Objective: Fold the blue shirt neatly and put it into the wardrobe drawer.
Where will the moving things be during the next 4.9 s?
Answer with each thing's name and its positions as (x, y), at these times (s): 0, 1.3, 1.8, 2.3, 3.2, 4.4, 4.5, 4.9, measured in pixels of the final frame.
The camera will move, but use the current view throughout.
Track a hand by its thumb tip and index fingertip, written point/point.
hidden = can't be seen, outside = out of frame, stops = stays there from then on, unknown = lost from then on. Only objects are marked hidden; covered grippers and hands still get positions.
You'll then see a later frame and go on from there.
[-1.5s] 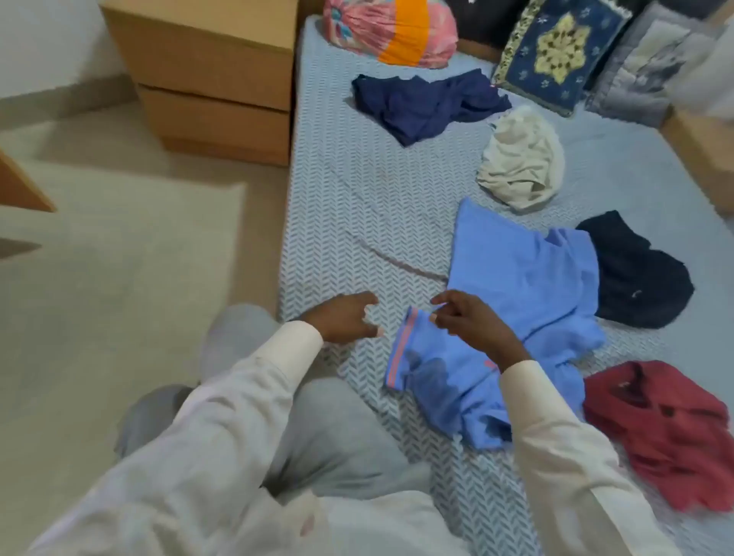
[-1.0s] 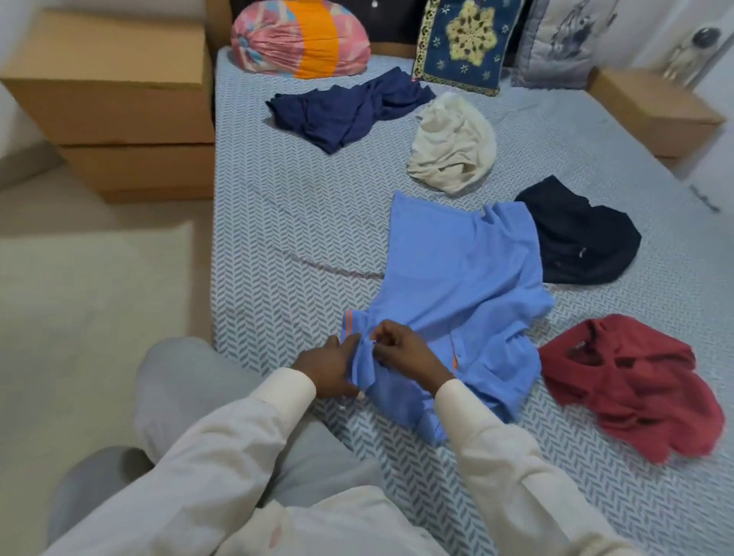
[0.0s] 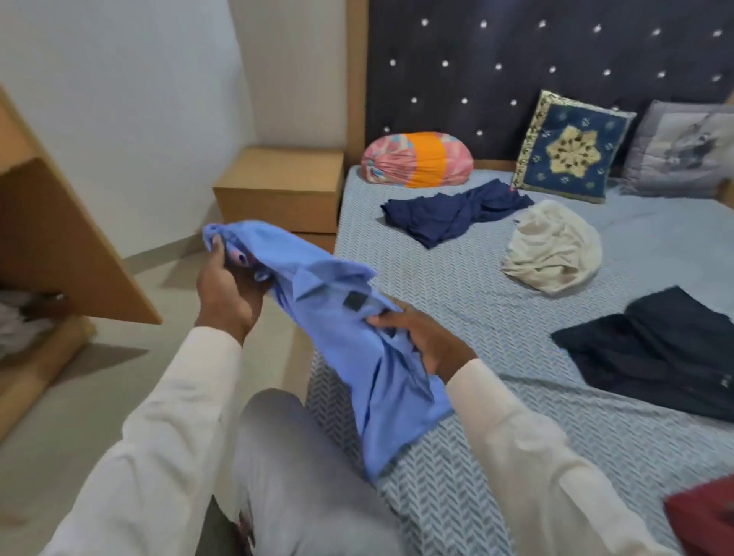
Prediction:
light blue polo shirt: (350, 332) (450, 313) (434, 329) (429, 322) (430, 323) (450, 137) (460, 144) (434, 263)
left hand: (223, 235)/(244, 255) (361, 341)/(364, 340) (369, 362)/(364, 374) (341, 336)/(349, 321) (373, 357)/(375, 351) (333, 96)/(348, 76) (335, 135)/(350, 125) (338, 300)/(347, 299)
right hand: (367, 315)/(357, 315) (589, 341)/(596, 343) (451, 406)/(451, 378) (506, 361)/(493, 355) (507, 349)/(510, 361) (557, 120)/(559, 89) (551, 152)/(545, 130) (517, 300)/(508, 291)

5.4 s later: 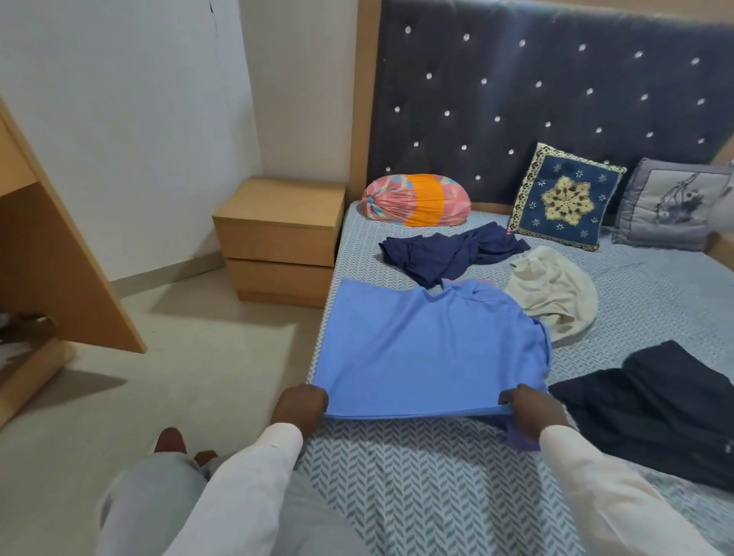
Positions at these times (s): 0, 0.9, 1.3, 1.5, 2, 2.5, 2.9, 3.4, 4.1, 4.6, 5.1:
light blue polo shirt: (430, 353) (426, 415) (422, 414) (420, 410) (417, 408) (419, 409) (424, 415) (427, 415) (430, 419) (426, 413) (419, 406)
left hand: (307, 406)/(315, 402) (302, 496)/(305, 475) (410, 490)/(419, 453) (415, 500)/(421, 453) (416, 499)/(417, 453) (413, 504)/(401, 437) (414, 506)/(400, 434) (402, 433)/(393, 407) (406, 387)/(395, 354) (379, 345)/(379, 332) (336, 313)/(340, 309)
right hand: (509, 419)/(498, 402) (531, 505)/(513, 483) (555, 504)/(570, 509) (529, 489)/(529, 493) (491, 468)/(500, 475) (593, 499)/(611, 486) (602, 509)/(604, 523) (598, 447)/(592, 451) (585, 380)/(588, 392) (513, 342)/(523, 329) (500, 316)/(500, 315)

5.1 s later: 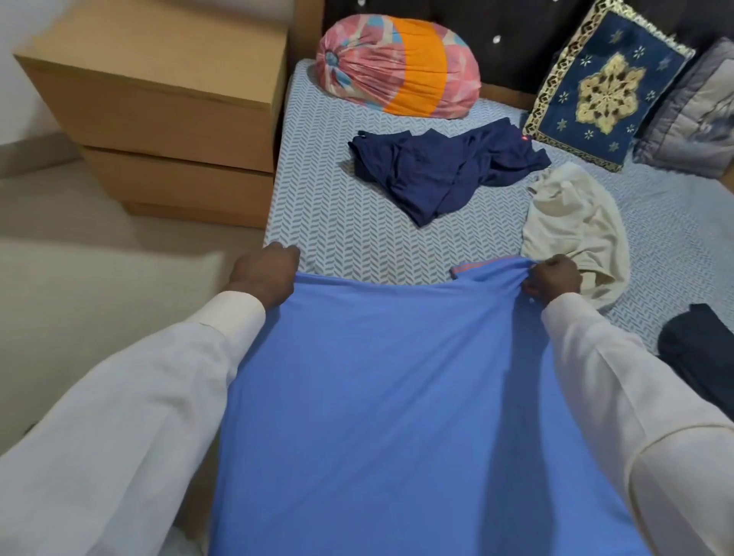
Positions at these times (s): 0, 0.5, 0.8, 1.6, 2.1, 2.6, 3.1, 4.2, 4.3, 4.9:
light blue polo shirt: (413, 418) (424, 441) (441, 467) (459, 474) (476, 522) (483, 533) (473, 515) (455, 419) (454, 414) (458, 411)
left hand: (282, 274)/(288, 266) (320, 339)/(321, 296) (376, 475)/(372, 421) outside/(370, 541) outside outside outside (238, 443)/(236, 421) (241, 436)/(238, 413) (444, 503)/(420, 434)
right hand: (526, 277)/(528, 276) (526, 329)/(538, 297) (606, 501)/(637, 477) outside outside outside outside (511, 427)/(506, 432) (510, 422)/(507, 427) (532, 523)/(535, 473)

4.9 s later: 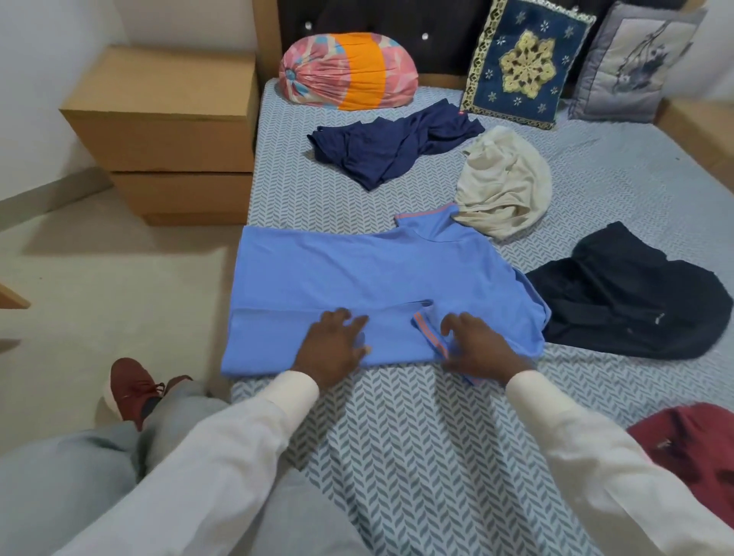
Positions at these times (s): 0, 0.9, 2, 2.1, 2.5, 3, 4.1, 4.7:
light blue polo shirt: (384, 296) (378, 302) (375, 299) (378, 297) (367, 299) (363, 300) (386, 309) (382, 309)
left hand: (372, 345)/(361, 316) (399, 380)/(382, 312) (331, 324)/(320, 322) (316, 310)/(306, 312) (259, 248)/(273, 223) (239, 245)/(250, 244) (275, 296)/(250, 274) (280, 298)/(257, 283)
right hand: (445, 365)/(447, 334) (517, 340)/(536, 346) (431, 305)/(437, 306) (426, 298)/(433, 298) (398, 245)/(390, 222) (418, 251)/(413, 246) (415, 311)/(418, 306) (396, 295)/(409, 279)

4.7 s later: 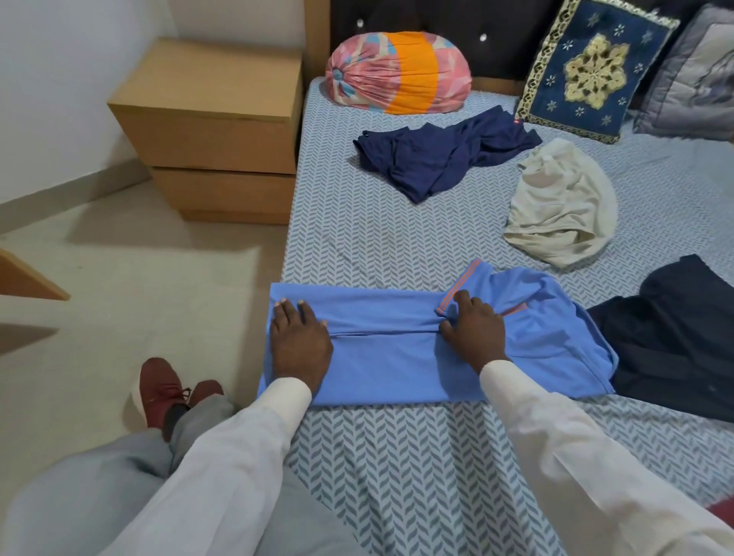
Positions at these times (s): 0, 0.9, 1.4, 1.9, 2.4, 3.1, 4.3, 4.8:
left hand: (322, 321)/(298, 302) (415, 355)/(398, 311) (407, 356)/(396, 312) (409, 353)/(395, 311) (409, 354)/(397, 311) (417, 351)/(398, 310) (408, 353)/(397, 311) (418, 355)/(397, 309)
right hand: (445, 325)/(460, 309) (488, 309)/(526, 292) (519, 334)/(560, 336) (494, 284)/(513, 284) (533, 281)/(539, 276) (541, 307)/(544, 304) (547, 338)/(546, 340) (521, 309)/(525, 303)

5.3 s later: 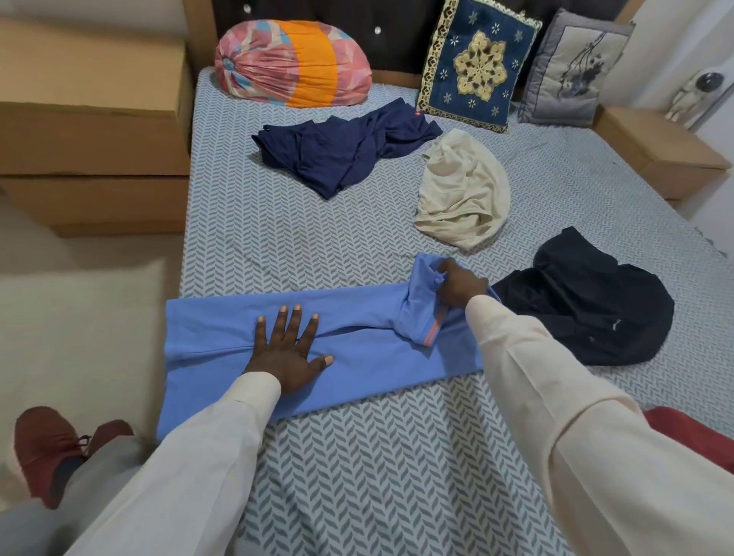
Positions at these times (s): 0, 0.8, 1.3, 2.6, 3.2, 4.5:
right hand: (440, 285)/(443, 271) (453, 280)/(464, 290) (459, 291)/(469, 287) (465, 305)/(470, 298) (429, 337)/(434, 337) (453, 301)/(451, 301)

